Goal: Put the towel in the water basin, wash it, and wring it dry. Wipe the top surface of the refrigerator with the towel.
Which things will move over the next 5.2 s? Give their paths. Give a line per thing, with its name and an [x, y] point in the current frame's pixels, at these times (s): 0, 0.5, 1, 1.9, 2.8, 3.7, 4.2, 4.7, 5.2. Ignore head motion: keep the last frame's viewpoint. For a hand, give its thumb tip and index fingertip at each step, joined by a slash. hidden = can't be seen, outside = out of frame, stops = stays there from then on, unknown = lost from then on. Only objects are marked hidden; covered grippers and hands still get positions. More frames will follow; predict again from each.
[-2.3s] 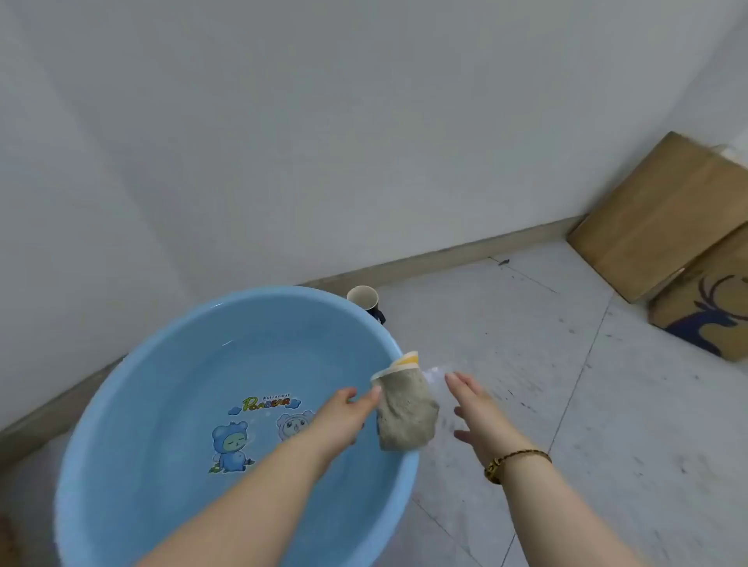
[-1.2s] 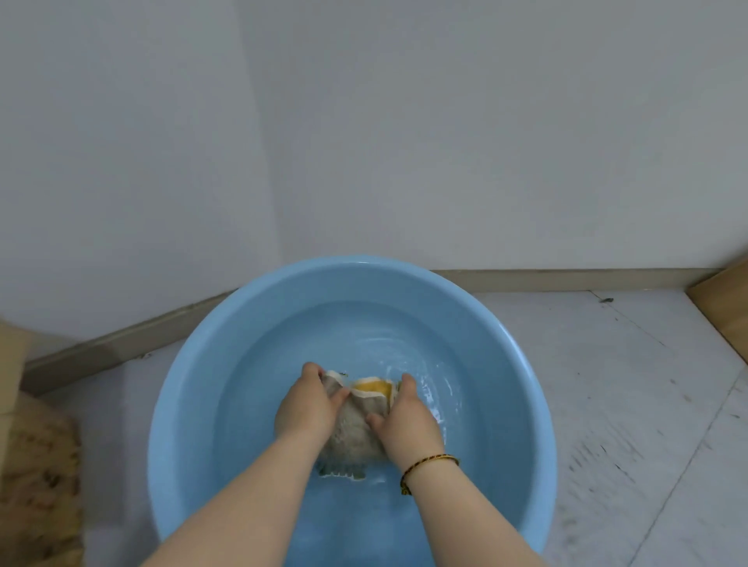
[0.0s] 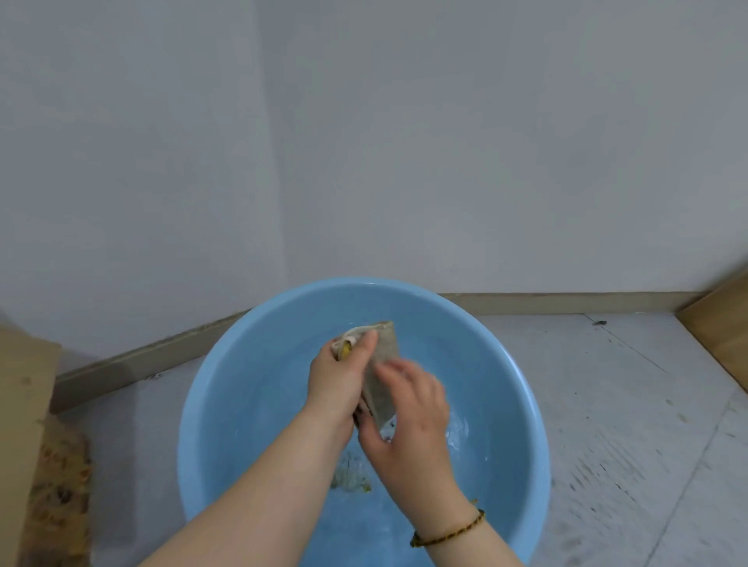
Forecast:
grey and yellow towel: [374, 368] [385, 385] [384, 394] [382, 429] [385, 382] [378, 360] outside hidden hidden
left hand: [376, 328]/[378, 338] [384, 314]/[378, 340] [388, 321]/[393, 341] [382, 441]/[367, 408] [394, 335]/[373, 330] [381, 332]/[395, 312] outside unknown
right hand: [357, 412]/[367, 354] [394, 419]/[405, 388] [348, 428]/[356, 411] [398, 428]/[388, 411] [402, 416]/[404, 384] [357, 392]/[378, 378] outside unknown

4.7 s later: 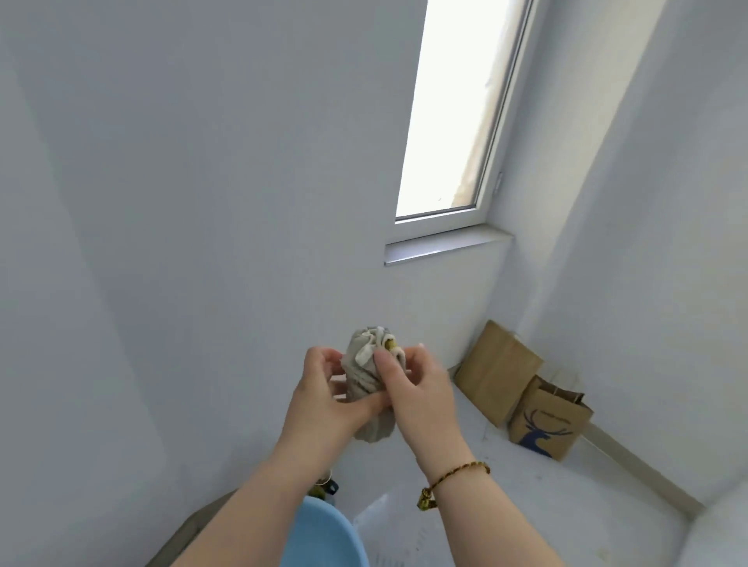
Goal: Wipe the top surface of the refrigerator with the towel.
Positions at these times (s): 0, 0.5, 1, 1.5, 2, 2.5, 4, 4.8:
grey and yellow towel: [372, 380] outside hidden outside outside outside hidden hidden
left hand: [390, 388]/[352, 360] outside unknown
right hand: [370, 349]/[386, 371] outside unknown

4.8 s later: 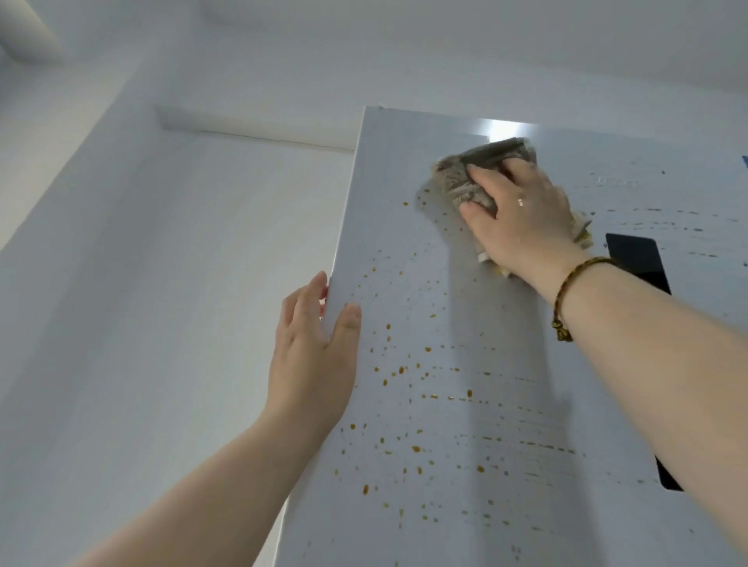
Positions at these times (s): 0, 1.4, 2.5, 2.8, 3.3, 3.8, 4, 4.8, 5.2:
grey and yellow towel: [497, 193] [396, 196] [626, 191] [691, 173] [661, 186] [687, 194] [699, 199] outside outside
left hand: [348, 297]/[323, 258] [352, 302]/[331, 263] [656, 292]/[608, 233] [613, 290]/[580, 244] [615, 297]/[583, 249] [612, 297]/[575, 249] [650, 306]/[579, 250] outside outside
right hand: [458, 197]/[464, 160] [388, 219]/[368, 181] [615, 211]/[584, 172] [674, 182]/[654, 149] [653, 201]/[627, 164] [671, 210]/[648, 174] [677, 214]/[658, 175] outside/[717, 212] outside

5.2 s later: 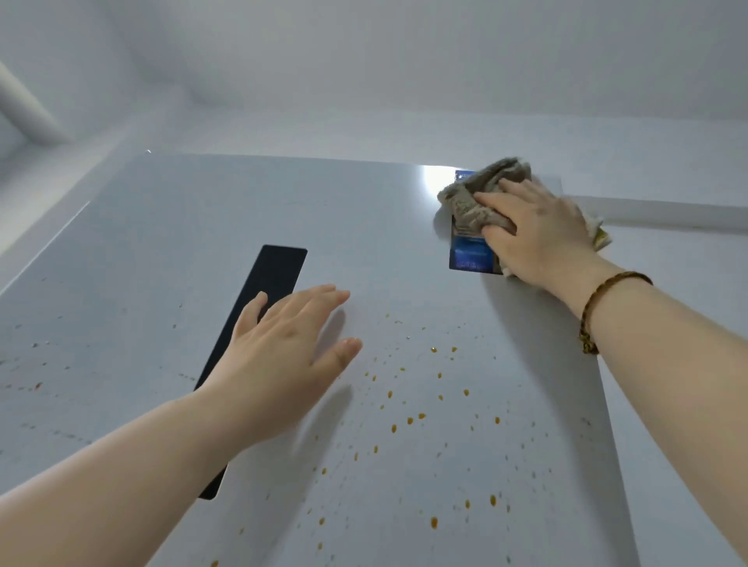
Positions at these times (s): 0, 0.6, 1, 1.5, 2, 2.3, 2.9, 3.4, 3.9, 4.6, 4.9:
grey and yellow towel: [503, 203] [500, 256] [507, 243] [495, 272] [468, 275] [381, 375] [496, 419] [391, 410] [275, 358] [140, 367] [112, 370]
left hand: [368, 323]/[359, 270] [366, 352]/[354, 277] [365, 355]/[353, 283] [354, 338]/[355, 289] [290, 335]/[333, 299] [251, 340]/[309, 302] [255, 371]/[324, 323] [173, 336]/[233, 298] outside outside outside
right hand: [477, 216]/[467, 186] [477, 287]/[457, 241] [488, 274]/[469, 228] [470, 310]/[458, 255] [435, 304]/[431, 252] [383, 434]/[344, 378] [507, 490]/[458, 412] [379, 476]/[355, 401] [257, 405]/[258, 348] [113, 397]/[131, 365] [57, 430]/[101, 383]

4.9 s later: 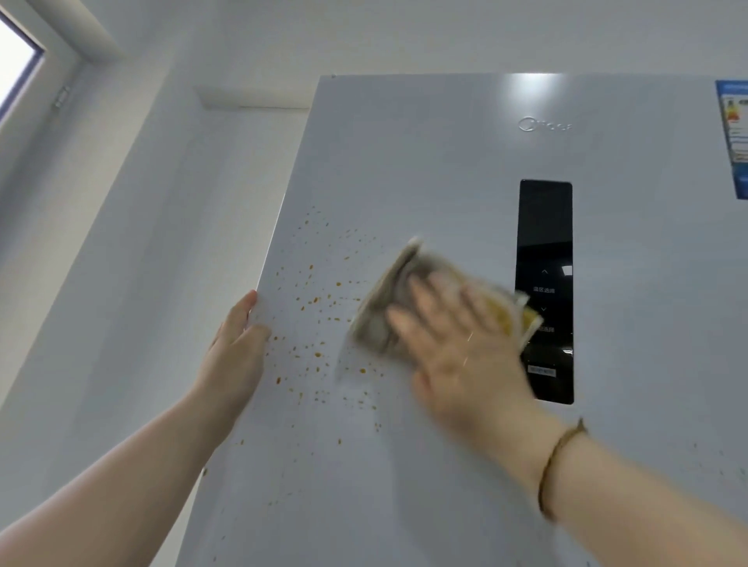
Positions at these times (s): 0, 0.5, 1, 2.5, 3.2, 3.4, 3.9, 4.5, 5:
grey and yellow towel: [427, 304] [377, 293] [378, 215] [386, 324] [288, 380] [343, 322] [317, 393] outside [266, 542]
left hand: [261, 323]/[257, 281] [228, 358]/[265, 347] [211, 389]/[247, 382] [210, 439]/[238, 383] [175, 470]/[222, 424] [165, 471]/[205, 418] [162, 479]/[206, 417] [178, 481]/[216, 416] [194, 477]/[227, 407]
right hand: [416, 353]/[403, 315] [359, 342]/[352, 311] [342, 237]/[336, 188] [361, 378]/[350, 342] [264, 408]/[226, 377] [316, 365]/[305, 329] [289, 443]/[276, 407] outside outside/[230, 549]

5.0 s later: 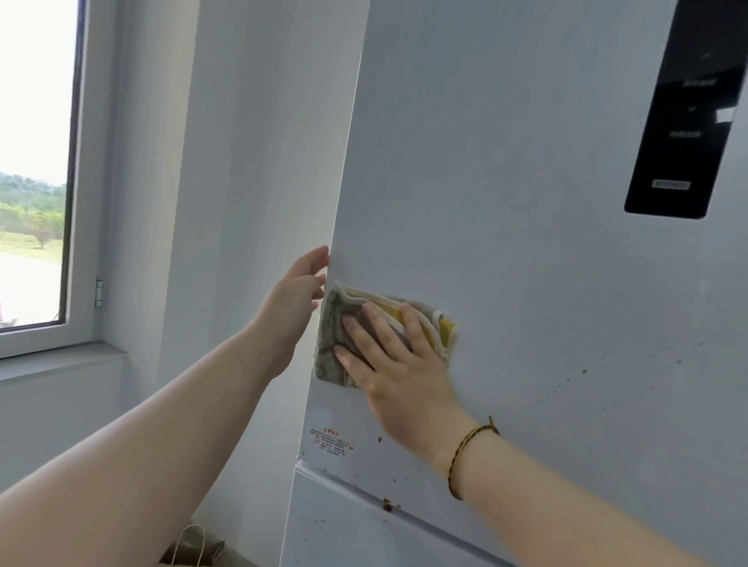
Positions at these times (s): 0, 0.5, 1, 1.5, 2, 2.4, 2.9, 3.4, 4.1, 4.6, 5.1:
grey and yellow towel: [376, 337] [462, 355] [615, 335] [654, 312] [641, 118] [699, 332] outside outside outside outside [690, 421]
left hand: [320, 284]/[336, 235] [420, 291]/[450, 254] [547, 334]/[529, 288] [601, 327]/[515, 289] [609, 343]/[521, 269] [655, 383]/[551, 269] [658, 347]/[554, 262] outside/[664, 340] outside/[674, 338] [713, 397]/[662, 341] [496, 384]/[462, 311]
right hand: [366, 370]/[350, 341] [456, 382]/[427, 356] [603, 366]/[559, 333] [664, 356]/[600, 317] [605, 135]/[565, 116] [725, 365]/[650, 334] outside outside outside outside [673, 447]/[633, 397]

